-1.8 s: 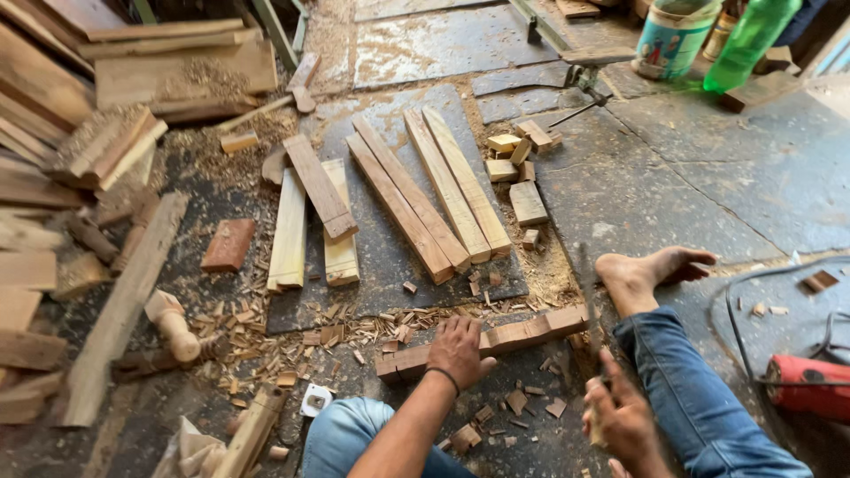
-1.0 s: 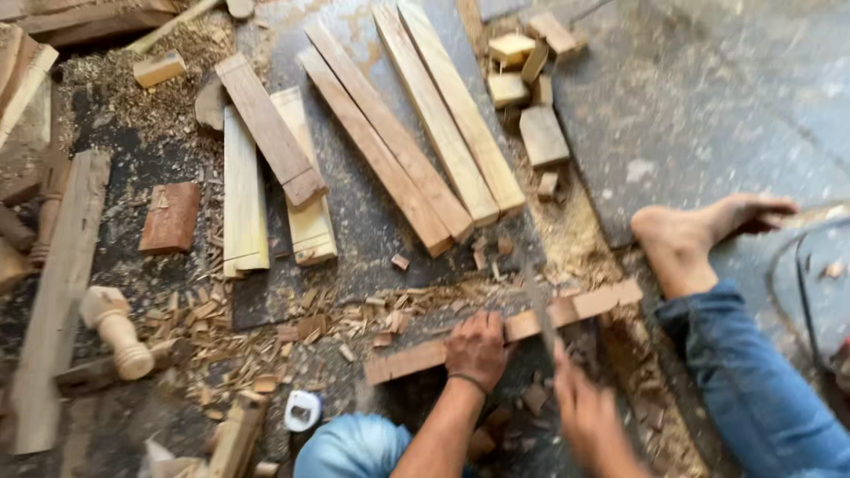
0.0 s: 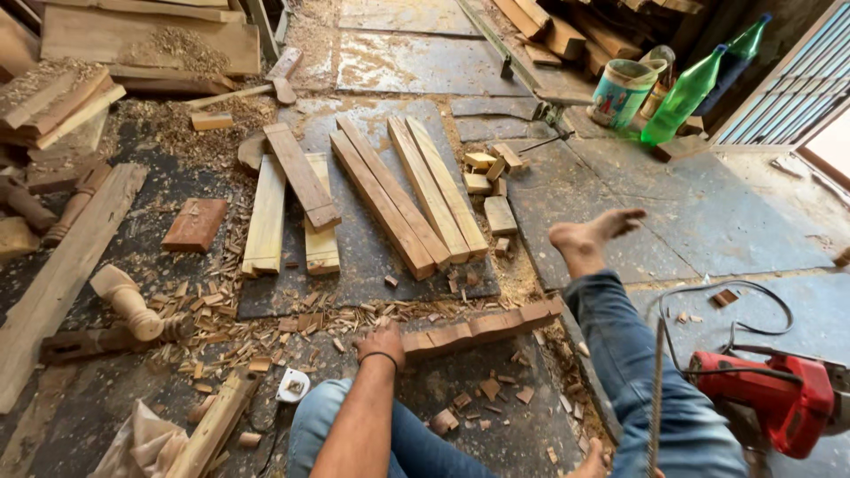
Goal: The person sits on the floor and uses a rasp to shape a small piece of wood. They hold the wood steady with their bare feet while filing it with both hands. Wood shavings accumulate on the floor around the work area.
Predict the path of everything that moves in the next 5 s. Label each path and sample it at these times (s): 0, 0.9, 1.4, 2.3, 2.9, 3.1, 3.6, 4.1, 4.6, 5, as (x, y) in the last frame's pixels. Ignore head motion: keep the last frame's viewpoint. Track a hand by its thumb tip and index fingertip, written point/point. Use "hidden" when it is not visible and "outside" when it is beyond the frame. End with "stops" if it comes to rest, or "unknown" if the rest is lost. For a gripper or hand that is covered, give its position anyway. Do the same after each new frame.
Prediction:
notched reddish wood strip: (462, 333) (452, 323) (453, 326) (455, 331) (452, 326) (457, 319) (450, 331) (452, 330) (448, 328) (452, 317)
metal rasp: (656, 405) (487, 373) (487, 380) (485, 378) (457, 301) (499, 299) (491, 376) (477, 344) (480, 331) (470, 292)
right hand: (555, 339)/(557, 318) (492, 399)/(501, 376) (481, 419)/(493, 381) (488, 401)/(490, 385) (473, 344)/(472, 327) (498, 354)/(508, 326) (495, 399)/(498, 371) (483, 383)/(487, 359) (500, 378)/(503, 356) (489, 336)/(492, 326)

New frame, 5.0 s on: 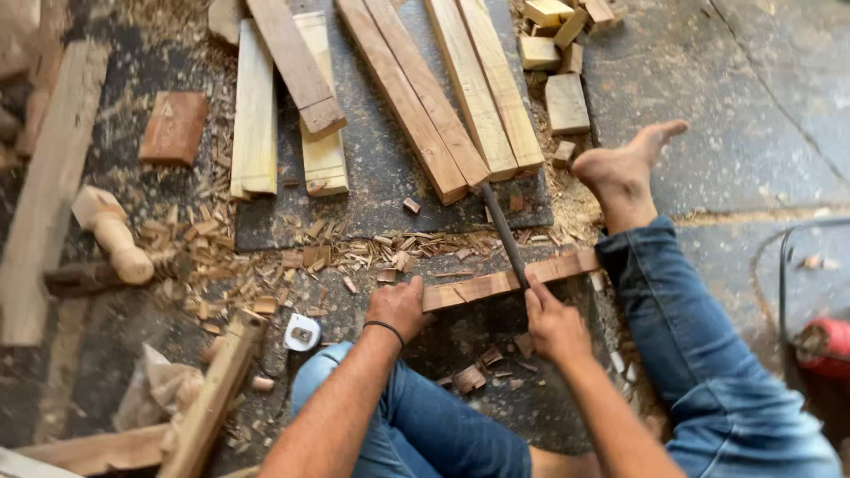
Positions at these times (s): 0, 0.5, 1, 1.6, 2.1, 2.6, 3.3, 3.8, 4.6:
metal rasp: (511, 250) (527, 243) (532, 323) (508, 272) (499, 234) (516, 243) (526, 297) (525, 278) (540, 297)
left hand: (432, 323)/(415, 303) (429, 302)/(414, 291) (421, 302)/(413, 294) (427, 315)/(409, 301) (423, 311)/(411, 303) (427, 313)/(412, 299) (428, 315)/(415, 286) (432, 316)/(423, 297) (431, 320)/(427, 283)
right hand: (536, 310)/(539, 292) (545, 294)/(544, 273) (548, 371)/(547, 337) (531, 326)/(525, 297) (522, 288)/(522, 263) (534, 288)/(532, 269) (542, 344)/(541, 309) (546, 333)/(546, 304) (553, 358)/(556, 329)

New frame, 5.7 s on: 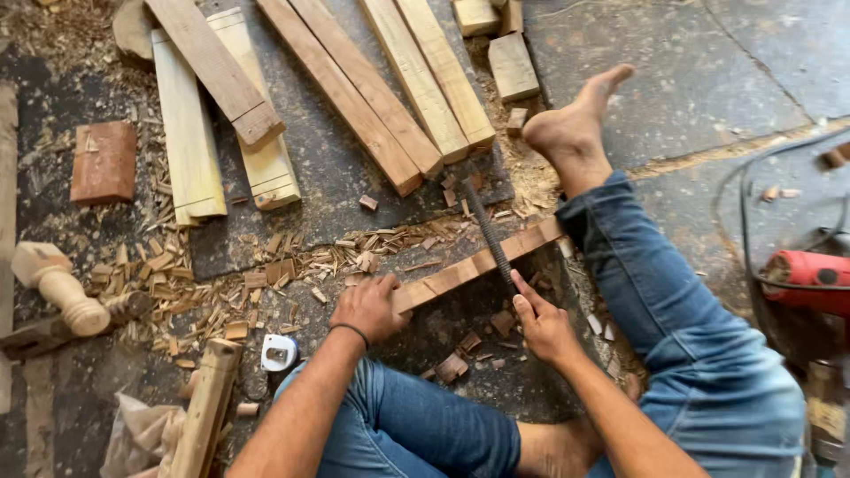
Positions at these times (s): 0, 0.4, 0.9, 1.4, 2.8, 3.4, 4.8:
notched reddish wood strip: (458, 274) (454, 299) (458, 284) (456, 291) (457, 278) (462, 258) (454, 290)
metal rasp: (497, 250) (524, 312) (503, 228) (502, 272) (517, 292) (507, 205) (515, 271)
left hand: (403, 324)/(393, 300) (402, 327)/(392, 298) (403, 328)/(392, 307) (400, 324)/(392, 300) (406, 320)/(394, 292) stops
right hand: (516, 316)/(518, 290) (528, 348)/(539, 310) (516, 286)/(520, 267) (523, 338)/(523, 308) (523, 329)/(523, 299) (521, 281)/(521, 261) (534, 318)/(534, 285)

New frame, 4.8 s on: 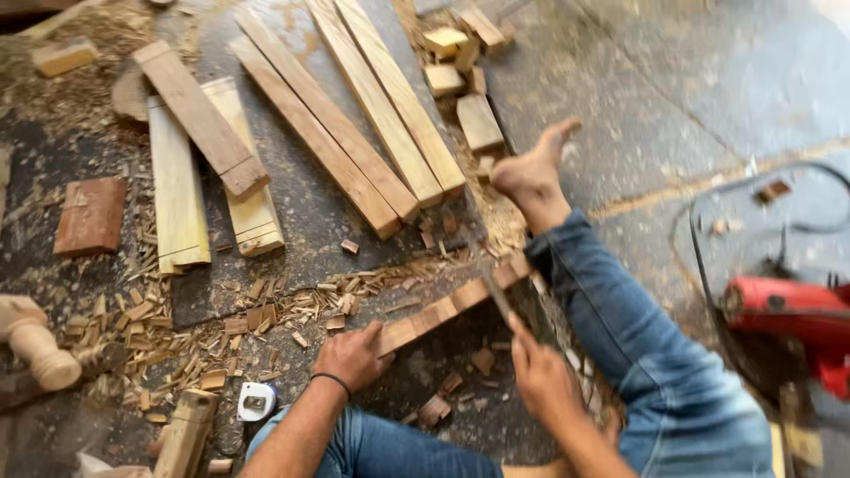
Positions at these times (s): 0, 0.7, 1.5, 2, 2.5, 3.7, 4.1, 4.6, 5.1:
notched reddish wood strip: (438, 312) (443, 288) (440, 296) (440, 301) (430, 323) (436, 312) (440, 321) (436, 318) (435, 311)
metal rasp: (495, 291) (499, 239) (488, 240) (487, 282) (504, 348) (515, 325) (503, 305) (517, 321) (530, 325)
left hand: (396, 339)/(385, 314) (397, 343)/(383, 320) (396, 343)/(377, 325) (390, 349)/(371, 324) (386, 349)/(370, 326) (387, 352)/(379, 320) (383, 368)/(373, 334) (390, 357)/(380, 323) (394, 348)/(379, 325)
right hand: (516, 336)/(514, 304) (522, 303)/(523, 276) (506, 294)/(505, 270) (508, 335)/(507, 304) (517, 373)/(513, 340) (527, 365)/(529, 332) (525, 367)/(525, 331) (528, 369)/(530, 334) (544, 357)/(536, 319)

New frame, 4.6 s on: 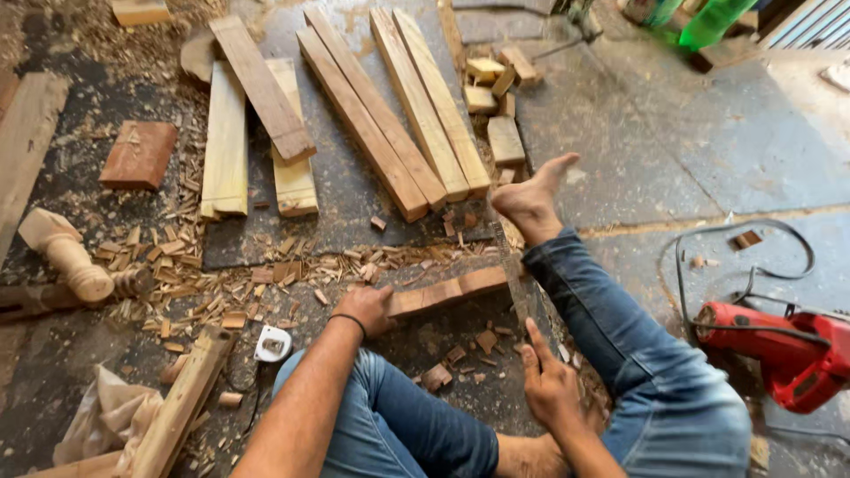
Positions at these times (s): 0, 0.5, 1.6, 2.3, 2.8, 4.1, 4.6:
notched reddish wood strip: (444, 292) (445, 285) (439, 293) (452, 269) (453, 283) (461, 286) (449, 285)
metal rasp: (521, 300) (529, 310) (519, 288) (523, 241) (570, 296) (659, 324) (511, 282)
right hand: (525, 343)/(530, 314) (538, 340)/(536, 305) (528, 334)/(529, 302) (529, 298)/(532, 275) (569, 362)/(583, 331) (638, 400)/(654, 361) (525, 333)/(526, 302)

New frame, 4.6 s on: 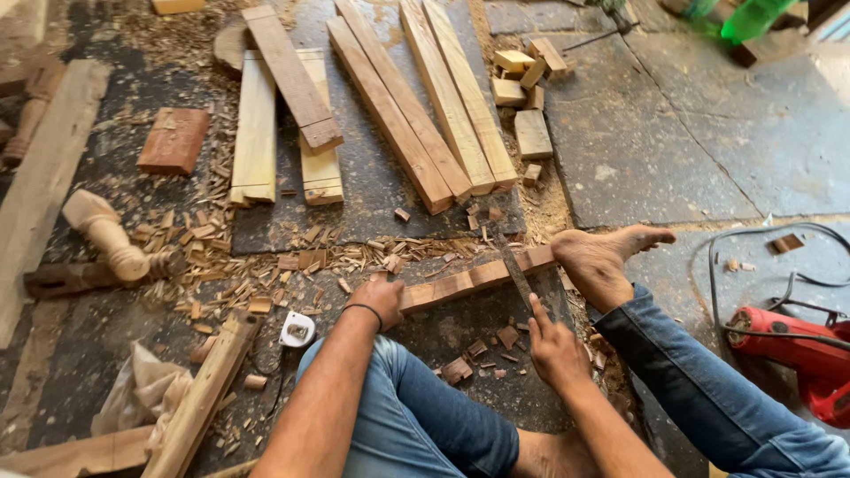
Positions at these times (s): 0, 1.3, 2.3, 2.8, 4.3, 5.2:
notched reddish wood strip: (460, 284) (465, 274) (467, 239) (453, 231) (476, 288) (478, 276)
metal rasp: (522, 284) (525, 284) (536, 225) (496, 207) (525, 308) (540, 251)
left hand: (401, 317)/(401, 288) (403, 307)/(403, 277) (409, 282)/(404, 256) (409, 268)/(404, 258) (418, 313)/(419, 278) (420, 301)/(423, 281)
right hand: (535, 336)/(537, 304) (524, 336)/(530, 309) (555, 287)/(556, 260) (517, 248)/(516, 225) (543, 361)/(549, 324) (551, 302)/(554, 278)

